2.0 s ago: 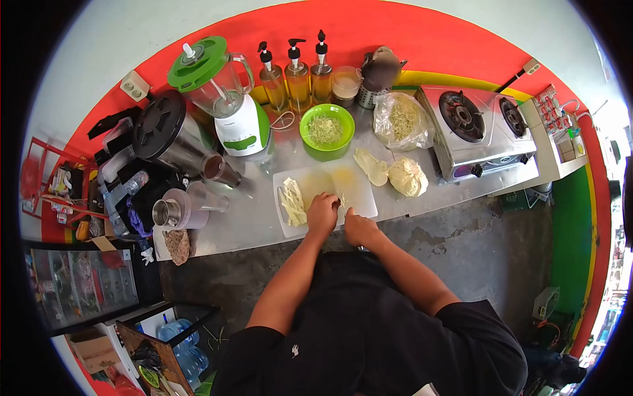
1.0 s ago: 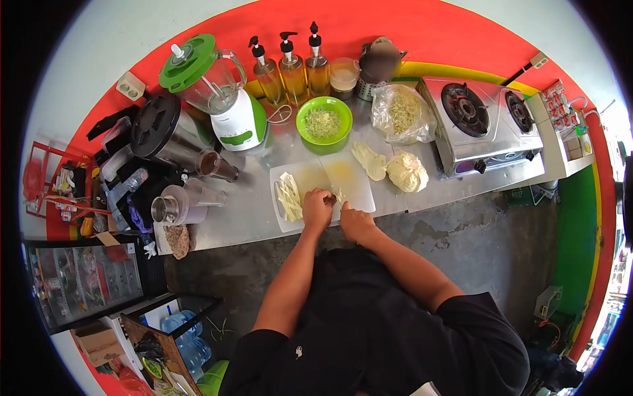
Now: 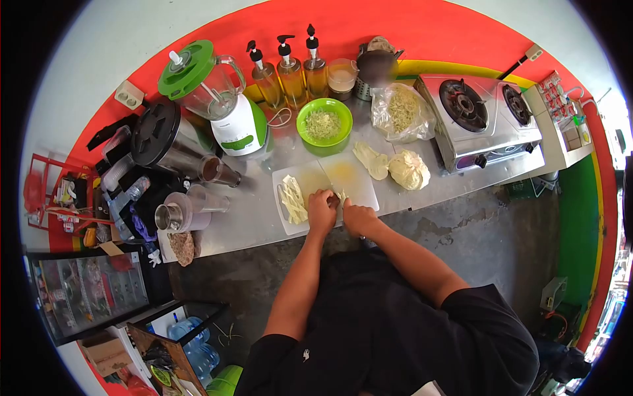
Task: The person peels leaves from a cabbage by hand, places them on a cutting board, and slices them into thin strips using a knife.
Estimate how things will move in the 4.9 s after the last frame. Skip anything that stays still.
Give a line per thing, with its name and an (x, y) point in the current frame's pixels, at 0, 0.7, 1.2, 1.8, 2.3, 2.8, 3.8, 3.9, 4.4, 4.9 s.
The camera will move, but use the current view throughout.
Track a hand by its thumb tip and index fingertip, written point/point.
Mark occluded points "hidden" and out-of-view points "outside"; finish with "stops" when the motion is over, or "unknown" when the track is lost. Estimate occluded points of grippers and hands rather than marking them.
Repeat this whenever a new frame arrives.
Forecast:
right hand: (352, 218)/(353, 207) (350, 223)/(351, 209) (346, 221)/(348, 208) (348, 220)/(350, 209) (344, 219)/(349, 207) (344, 221)/(348, 210) (341, 222)/(347, 210) (340, 226)/(347, 214) (340, 226)/(347, 211) (343, 221)/(347, 210)

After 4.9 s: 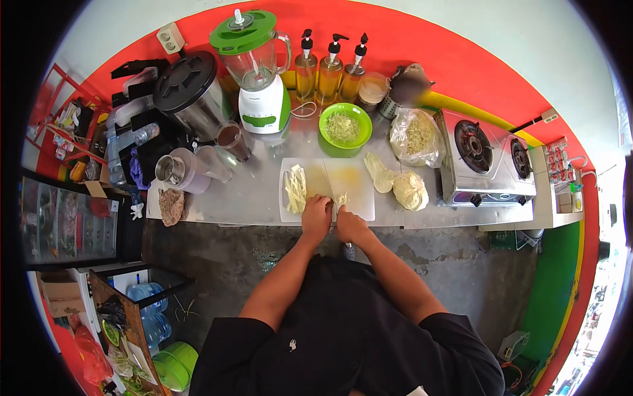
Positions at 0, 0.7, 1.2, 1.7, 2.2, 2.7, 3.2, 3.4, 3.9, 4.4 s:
kitchen knife: (332, 194) (356, 192) (356, 195) (340, 195) (336, 201) (336, 205) (333, 199) stops
right hand: (339, 222)/(345, 213) (355, 223)/(363, 216) (361, 224)/(367, 215) (348, 223)/(355, 214) (339, 231)/(347, 221) (338, 235)/(347, 223) (336, 232)/(344, 225) (340, 224)/(345, 216) stops

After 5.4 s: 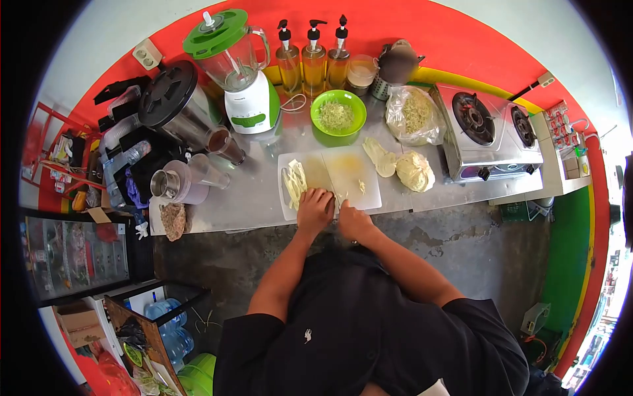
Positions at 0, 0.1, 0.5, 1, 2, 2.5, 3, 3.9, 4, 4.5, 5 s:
kitchen knife: (332, 187) (332, 188) (332, 188) (331, 186) (331, 189) (330, 188) (329, 186) (328, 188) (329, 188) (344, 185) (350, 184)
right hand: (343, 218)/(348, 208) (343, 220)/(348, 211) (343, 221)/(348, 210) (342, 218)/(347, 207) (341, 221)/(347, 211) (341, 218)/(346, 209) (340, 216)/(345, 206) (340, 218)/(345, 206) (342, 222)/(346, 209) (353, 222)/(361, 210) (358, 217)/(366, 208)

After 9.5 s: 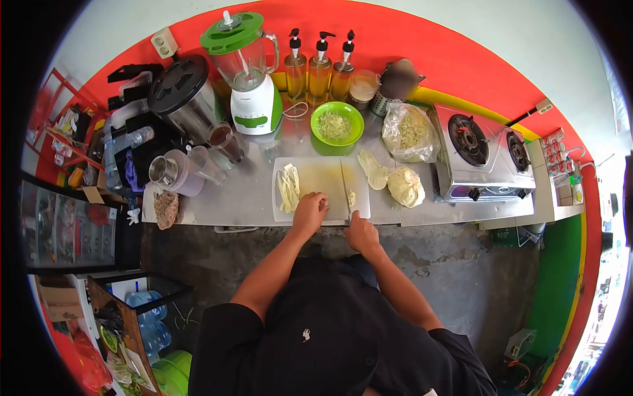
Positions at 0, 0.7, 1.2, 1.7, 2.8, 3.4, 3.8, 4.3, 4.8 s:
kitchen knife: (346, 192) (333, 196) (332, 197) (331, 194) stops
right hand: (345, 227)/(357, 219) (338, 231)/(347, 223) (337, 228)/(346, 219) (335, 228)/(345, 219) (331, 225)/(341, 217) stops

